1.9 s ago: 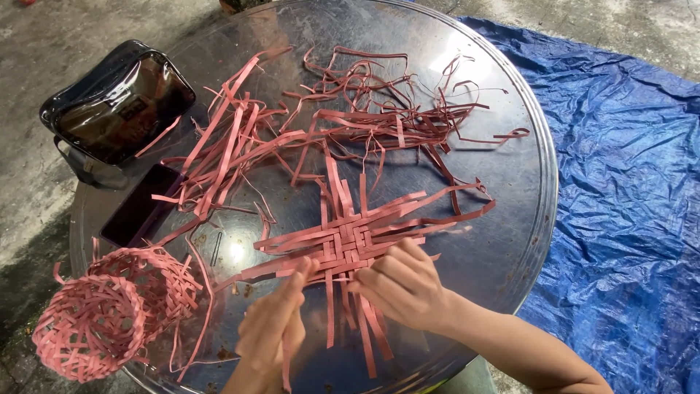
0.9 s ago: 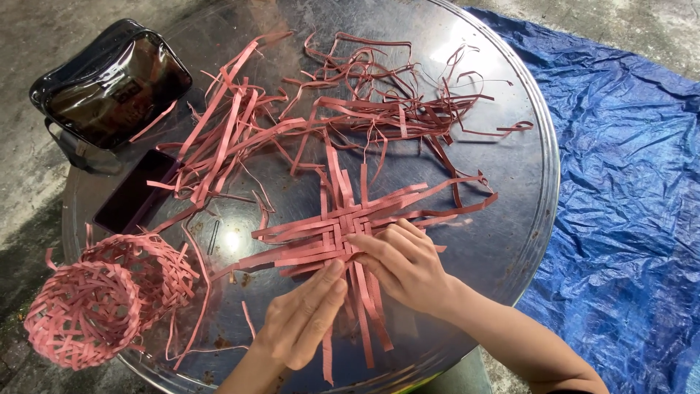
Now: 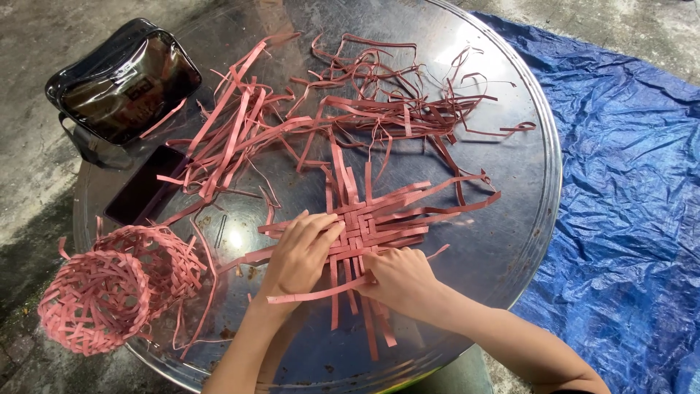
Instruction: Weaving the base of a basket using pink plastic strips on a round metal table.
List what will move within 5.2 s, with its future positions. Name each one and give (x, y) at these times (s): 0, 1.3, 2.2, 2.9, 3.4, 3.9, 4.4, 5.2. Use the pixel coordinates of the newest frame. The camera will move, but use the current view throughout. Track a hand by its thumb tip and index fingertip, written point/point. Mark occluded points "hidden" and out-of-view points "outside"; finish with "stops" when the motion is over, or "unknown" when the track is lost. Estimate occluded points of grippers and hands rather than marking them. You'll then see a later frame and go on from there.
woven pink basket base: (352, 232) (353, 241) (342, 203) (345, 242) (342, 249) (349, 242) stops
single pink plastic strip: (359, 282) (408, 270) (459, 116) (468, 112) (381, 182) (391, 178) (377, 200) (376, 199)
left hand: (333, 240)/(343, 226) (321, 208)/(332, 198) (300, 212)/(300, 203) (317, 273)/(313, 256) (313, 276)/(307, 255) (360, 226)/(367, 199) (358, 236)/(363, 202) (354, 238)/(359, 206)
right hand: (363, 284)/(380, 279) (393, 275)/(399, 269) (437, 122)/(418, 149) (456, 114)/(444, 135) (387, 189)/(380, 207) (394, 189)/(390, 187) (382, 212)/(378, 214) (384, 209)/(372, 211)

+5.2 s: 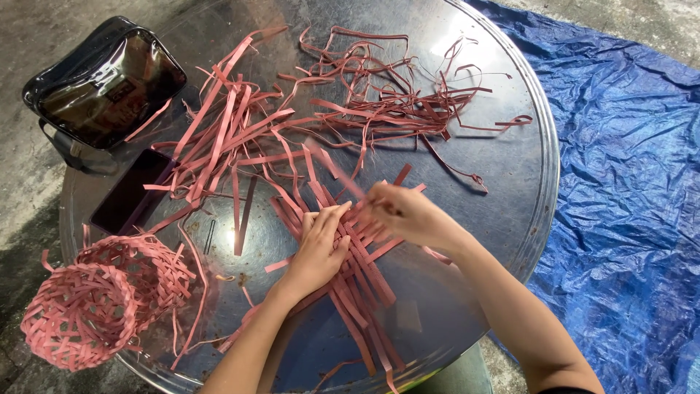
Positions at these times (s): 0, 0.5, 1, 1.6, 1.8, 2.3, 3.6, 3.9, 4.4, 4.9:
single pink plastic strip: (366, 202) (402, 175) (379, 180) (392, 208) (391, 211) (391, 217) (387, 214) (397, 211) (387, 224) (375, 231)
right hand: (375, 213)/(362, 215) (400, 181)/(401, 181) (372, 186)/(368, 190) (405, 216)/(401, 221) (407, 216)/(406, 223) (399, 219)/(399, 229) (389, 217)/(381, 226) (395, 212)/(386, 219) (390, 225)/(376, 227) (384, 236)/(375, 233)

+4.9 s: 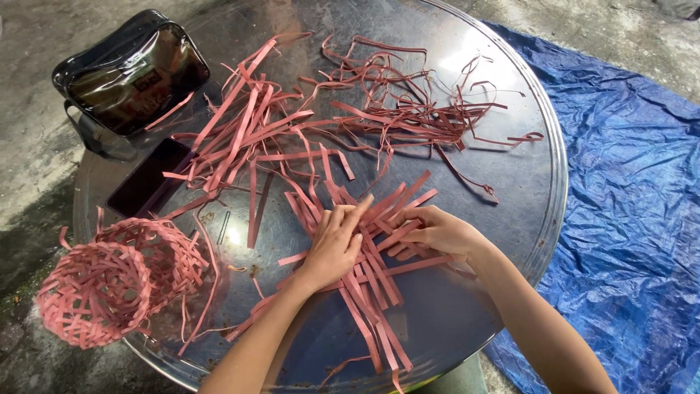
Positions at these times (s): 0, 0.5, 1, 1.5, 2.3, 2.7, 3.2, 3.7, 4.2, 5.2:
single pink plastic strip: (388, 230) (392, 235) (391, 242) (380, 243) (374, 239) (374, 243) (373, 245) stops
left hand: (358, 239)/(370, 202) (359, 241)/(366, 211) (358, 241)/(364, 205) (361, 238)/(356, 191) (361, 274)/(357, 215) (368, 286)/(346, 231) (350, 268)/(344, 231) (350, 265)/(344, 236) (353, 264)/(349, 240) (359, 286)/(348, 240)
right hand: (398, 235)/(388, 231) (404, 249)/(402, 224) (405, 231)/(413, 217) (384, 234)/(396, 240) (379, 234)/(373, 216) (375, 255)/(364, 224) (381, 254)/(369, 232) (376, 257)/(373, 238) (378, 257)/(372, 245) (387, 263)/(377, 242)

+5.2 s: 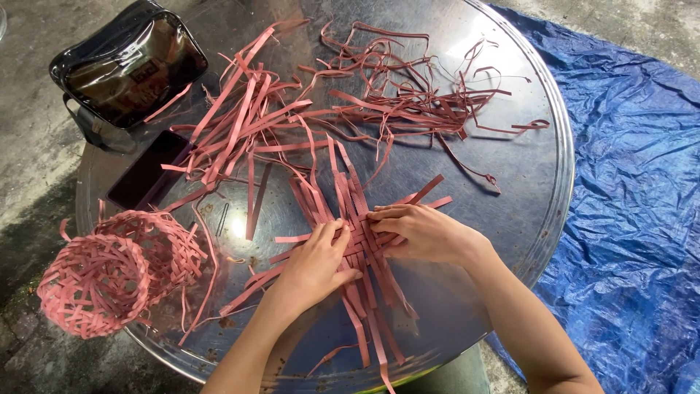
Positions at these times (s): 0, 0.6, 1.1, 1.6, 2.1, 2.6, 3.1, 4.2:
left hand: (358, 279)/(347, 232) (354, 262)/(347, 231) (349, 256)/(349, 233) (346, 261)/(344, 243) (347, 261)/(346, 241) (340, 262)/(344, 240) (341, 263)/(345, 240) (335, 261)/(343, 228)
right hand: (386, 255)/(376, 234) (381, 252)/(379, 238) (375, 265)/(375, 228) (360, 276)/(345, 230) (360, 280)/(343, 228) (360, 289)/(342, 225) (368, 286)/(343, 226) (368, 246)/(363, 229)

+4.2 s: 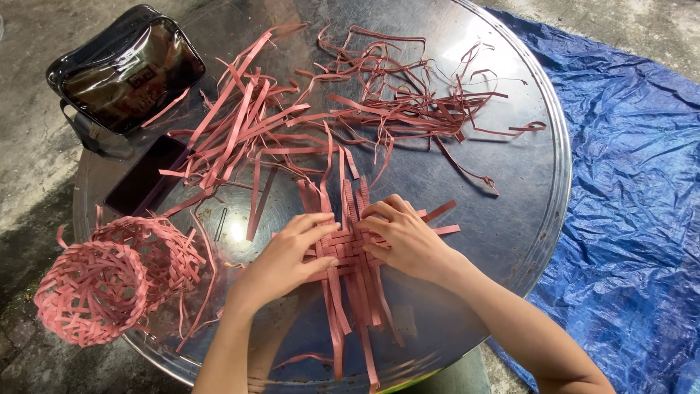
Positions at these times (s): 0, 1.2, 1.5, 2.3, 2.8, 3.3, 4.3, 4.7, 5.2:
left hand: (332, 264)/(341, 231) (326, 288)/(322, 236) (329, 289)/(322, 235) (346, 285)/(331, 224) (345, 294)/(330, 221) (349, 299)/(330, 222) (355, 297)/(334, 213) (351, 287)/(326, 209) (352, 298)/(329, 218)
right hand: (366, 249)/(361, 232) (359, 283)/(355, 239) (358, 282)/(356, 240) (358, 284)/(342, 258) (359, 282)/(342, 279) (360, 284)/(338, 288) (352, 297)/(344, 285) (357, 272)/(351, 233) (354, 279)/(346, 235)

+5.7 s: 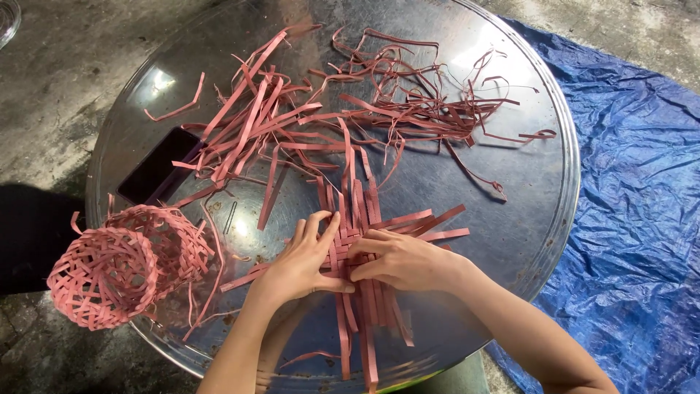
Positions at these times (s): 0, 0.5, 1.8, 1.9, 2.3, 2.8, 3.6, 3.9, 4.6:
left hand: (355, 296)/(338, 216) (354, 298)/(337, 216) (358, 302)/(338, 222) (357, 303)/(337, 219) (359, 305)/(338, 218) (371, 260)/(359, 207) (380, 288)/(368, 216) (381, 290)/(369, 214) (372, 242)/(367, 201)
right hand: (362, 278)/(346, 281) (360, 279)/(347, 281) (363, 285)/(346, 287) (360, 289)/(349, 287) (361, 282)/(349, 278) (374, 259)/(378, 237) (383, 274)/(378, 235) (384, 278)/(375, 238) (384, 274)/(374, 228)

